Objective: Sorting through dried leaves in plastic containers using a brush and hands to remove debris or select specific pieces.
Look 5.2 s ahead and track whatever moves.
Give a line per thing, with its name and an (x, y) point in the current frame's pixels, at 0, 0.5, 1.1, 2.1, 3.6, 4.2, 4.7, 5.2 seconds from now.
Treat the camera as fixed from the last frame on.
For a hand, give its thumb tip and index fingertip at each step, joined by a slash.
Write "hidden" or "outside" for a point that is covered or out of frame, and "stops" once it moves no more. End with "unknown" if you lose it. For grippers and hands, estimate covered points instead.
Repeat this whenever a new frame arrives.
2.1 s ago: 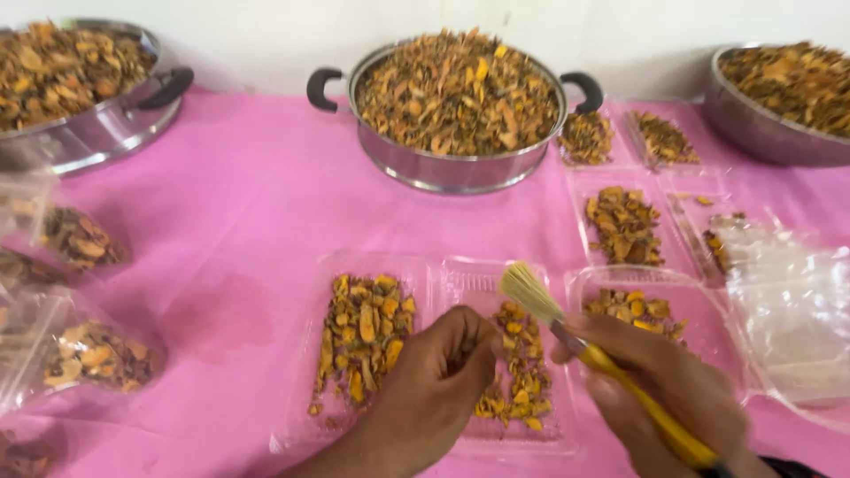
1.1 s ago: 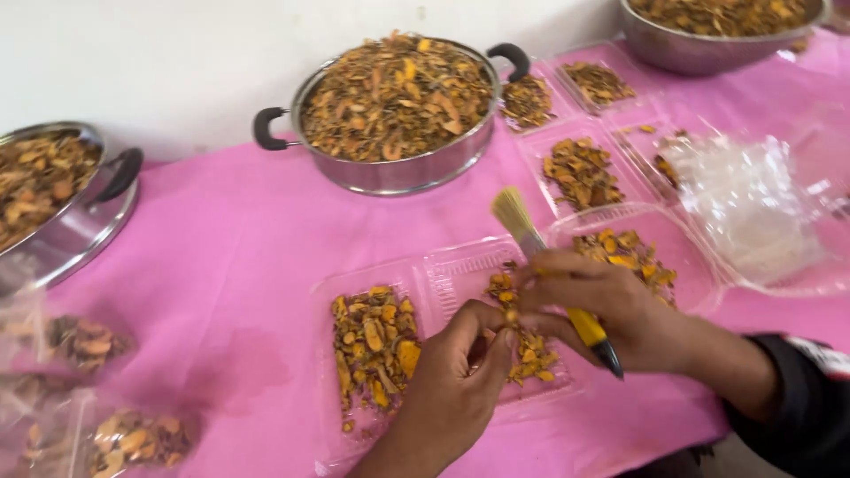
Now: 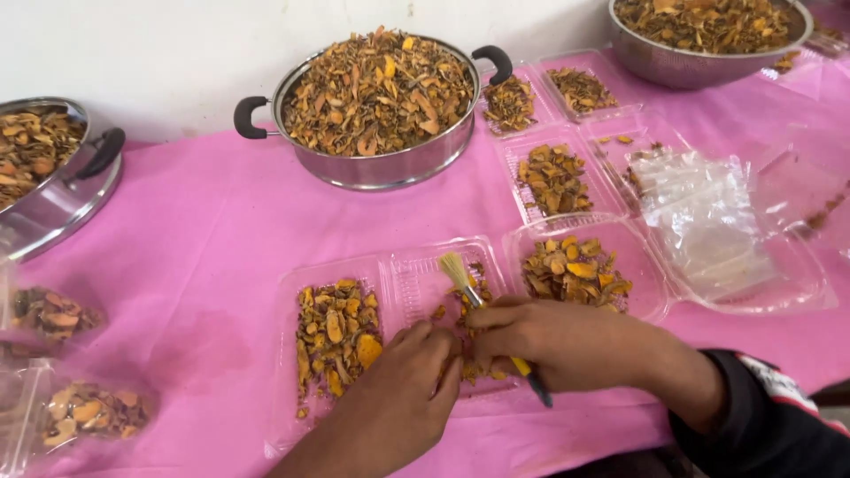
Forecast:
yellow-handled paintbrush: (494, 329) (512, 308) (505, 306) (533, 328) (504, 299) (533, 324) (538, 339) (496, 284)
small yellow dried leaf piece: hidden (465, 339) (453, 333) (433, 310) (460, 315) (425, 303) (418, 285) hidden
left hand: (462, 364)/(457, 370) (459, 345)/(463, 347) (452, 344)/(446, 355) (430, 315)/(421, 334) (459, 331)/(454, 343) (423, 314)/(409, 334) (420, 300)/(403, 327) (448, 327)/(449, 344)
right hand: (517, 357)/(482, 368) (468, 345)/(473, 345) (459, 337)/(462, 337) (536, 321)/(497, 319) (468, 316)/(465, 309) (563, 331)/(512, 291) (530, 342)/(486, 321) (468, 329)/(452, 318)

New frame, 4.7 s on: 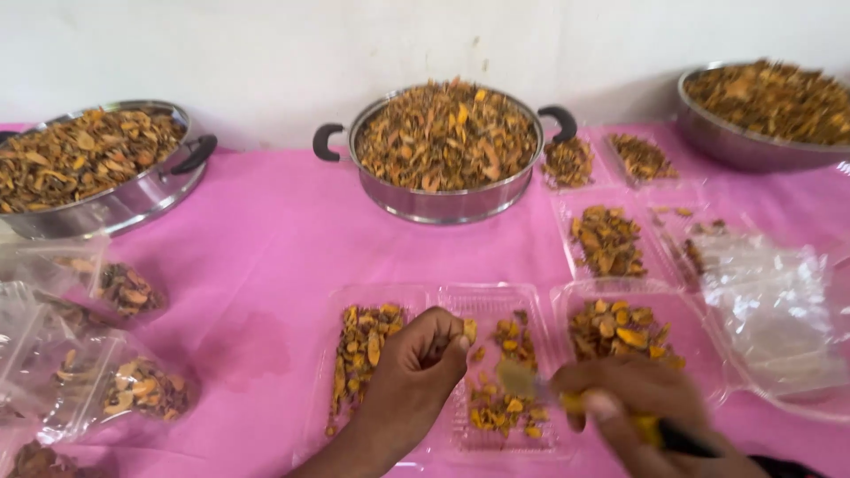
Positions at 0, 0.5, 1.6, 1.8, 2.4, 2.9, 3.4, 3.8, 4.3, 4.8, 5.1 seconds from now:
yellow-handled paintbrush: (598, 409) (557, 343) (541, 316) (535, 323) (573, 322) (569, 373) (531, 327) (518, 345) (531, 328) (539, 328) (530, 336)
small orange dried leaf piece: hidden hidden hidden (491, 363) (478, 347) (458, 330) (474, 345) (493, 372) hidden hidden hidden
left hand: (468, 344)/(449, 369) (493, 376)/(492, 394) (483, 374)/(481, 381) (487, 371)/(483, 383) (470, 356)/(453, 371) (452, 335)/(437, 355) (467, 338)/(460, 359) (498, 377)/(487, 391) (501, 429)/(508, 430) (507, 414)/(496, 415) (481, 345)/(485, 361)
right hand: (590, 410)/(540, 379) (523, 384)/(507, 370) (580, 371)/(545, 372) (510, 356)/(497, 366) (576, 322)/(537, 302) (569, 388)/(534, 368) (535, 362)/(509, 333) (509, 378)/(490, 369) (527, 352)/(503, 335) (529, 352)/(508, 351) (516, 372)/(493, 345)

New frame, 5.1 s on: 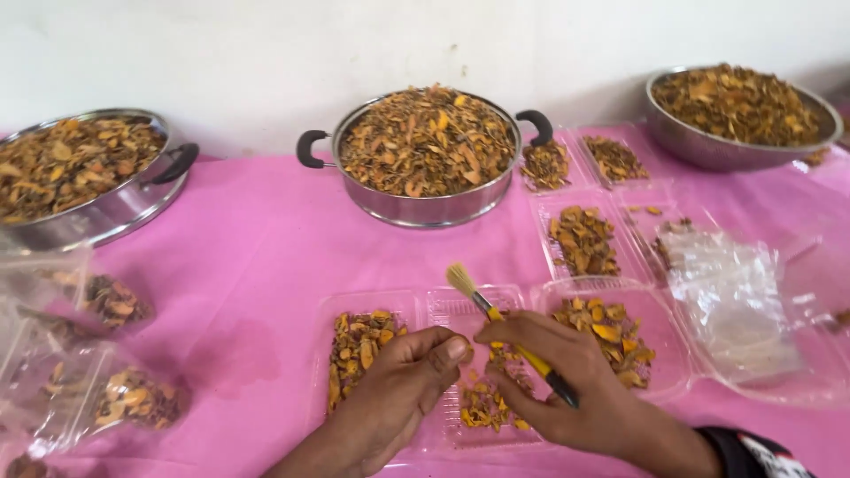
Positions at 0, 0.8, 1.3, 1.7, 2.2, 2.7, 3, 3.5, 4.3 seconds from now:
yellow-handled paintbrush: (511, 335) (533, 371) (561, 327) (525, 331) (522, 339) (530, 337) (531, 332) (549, 374) (526, 351)
small brownish dried leaf piece: hidden (441, 342) (448, 332) (486, 360) (488, 366) (487, 365) (483, 356) (450, 331) (487, 364)
left hand: (467, 344)/(472, 359) (432, 328)/(438, 334) (438, 323)/(449, 337) (484, 363)/(500, 374) (483, 365)/(501, 367) (481, 363)/(487, 377) (480, 361)/(481, 370) (456, 334)/(450, 356) (481, 368)/(486, 374)
right hand: (499, 369)/(478, 343) (535, 370)/(507, 362) (573, 327)/(550, 330) (488, 367)/(486, 360) (485, 393)/(478, 359) (489, 383)/(489, 353) (496, 382)/(491, 347) (590, 370)/(532, 345) (499, 373)/(490, 359)

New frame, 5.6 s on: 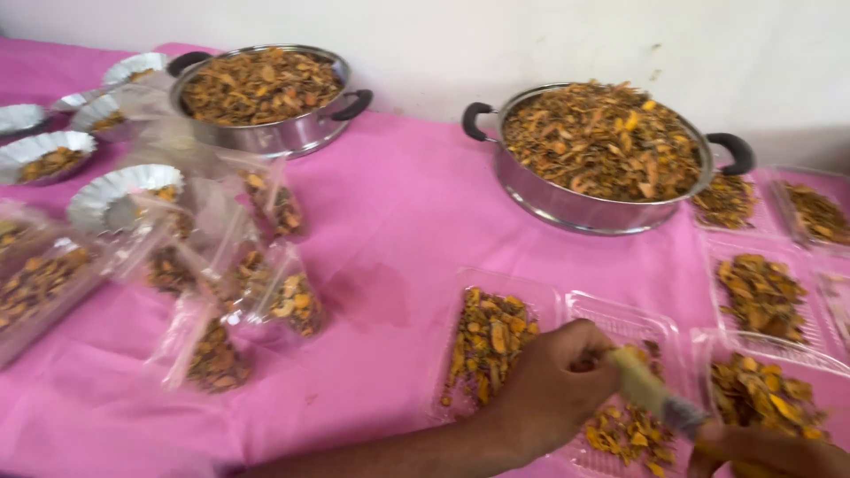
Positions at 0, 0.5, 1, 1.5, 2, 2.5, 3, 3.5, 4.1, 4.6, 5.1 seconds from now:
yellow-handled paintbrush: (697, 425) (699, 390) (771, 330) (673, 327) (702, 336) (714, 355) (744, 373) (810, 388) (820, 425) (805, 370) (722, 372)
small yellow dried leaf piece: hidden hidden hidden hidden hidden (649, 364) (634, 355) (622, 359) (634, 358) (629, 359) (661, 374)
left hand: (616, 373)/(613, 384) (645, 396)/(633, 411) (616, 381)/(625, 402) (618, 397)/(619, 413) (625, 360)/(625, 382) (627, 367)/(629, 380) (629, 358)/(627, 384) (607, 368)/(596, 384) (622, 355)/(589, 378) (624, 359)/(611, 388) (659, 384)/(640, 409)
right hand: (735, 399)/(720, 417) (689, 422)/(669, 376) (758, 366)/(717, 338) (674, 382)/(644, 373) (660, 372)/(653, 363) (680, 385)/(663, 366) (723, 382)/(673, 344) outside/(766, 357) outside/(753, 395) outside/(768, 363) (683, 399)/(672, 390)

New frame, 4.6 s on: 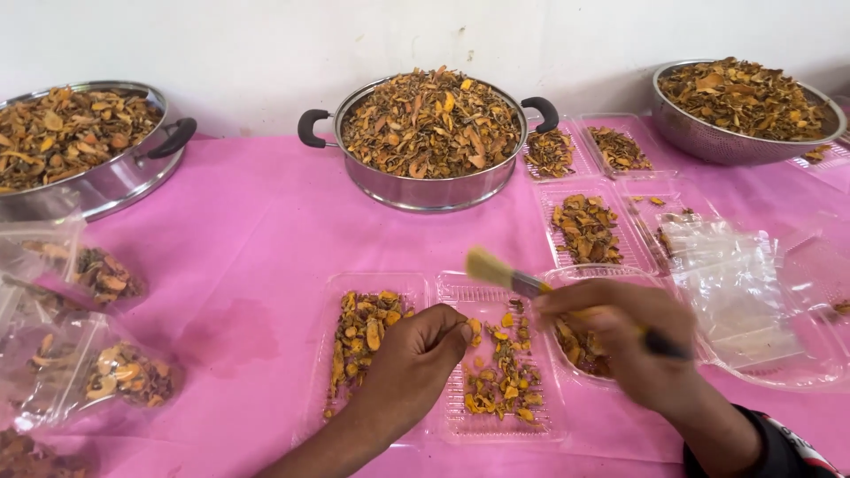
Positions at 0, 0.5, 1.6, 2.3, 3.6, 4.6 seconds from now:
yellow-handled paintbrush: (571, 303) (522, 322) (584, 329) (547, 313) (532, 311) (587, 355)
small yellow dried leaf piece: (474, 328) (485, 337) (466, 325) (503, 344) (499, 329) (466, 312)
left hand: (471, 329)/(463, 359) (487, 345)/(484, 371) (463, 345)/(446, 358) (498, 355)/(491, 368) (491, 347)/(490, 358) (463, 321)/(452, 341)
right hand: (605, 307)/(554, 303) (497, 355)/(490, 349) (588, 326)/(561, 324) (520, 348)/(516, 331) (503, 339)/(511, 344) (592, 359)/(555, 340)

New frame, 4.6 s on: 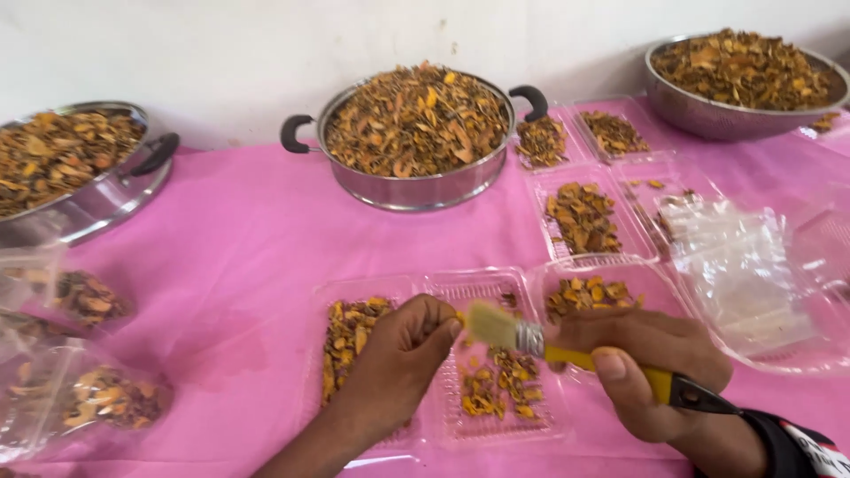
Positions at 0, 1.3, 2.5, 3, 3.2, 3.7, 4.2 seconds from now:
yellow-handled paintbrush: (584, 358) (553, 322) (569, 277) (550, 282) (523, 280) (524, 286) (510, 313)
small yellow dried leaf piece: (461, 317) (486, 341) hidden hidden hidden hidden hidden
small yellow dried leaf piece: hidden hidden hidden hidden hidden (491, 321) (470, 340)
left hand: (459, 326)/(448, 348) (487, 356)/(469, 376) (485, 361)/(492, 369) (465, 355)/(482, 361) (463, 354)/(481, 362) (473, 352)/(479, 366) (474, 369)/(465, 372)
right hand: (589, 363)/(551, 344) (514, 340)/(513, 331) (539, 305)/(530, 302) (548, 308)/(510, 291) (524, 321)/(514, 330) (497, 331)/(493, 315) (500, 362)/(483, 336)

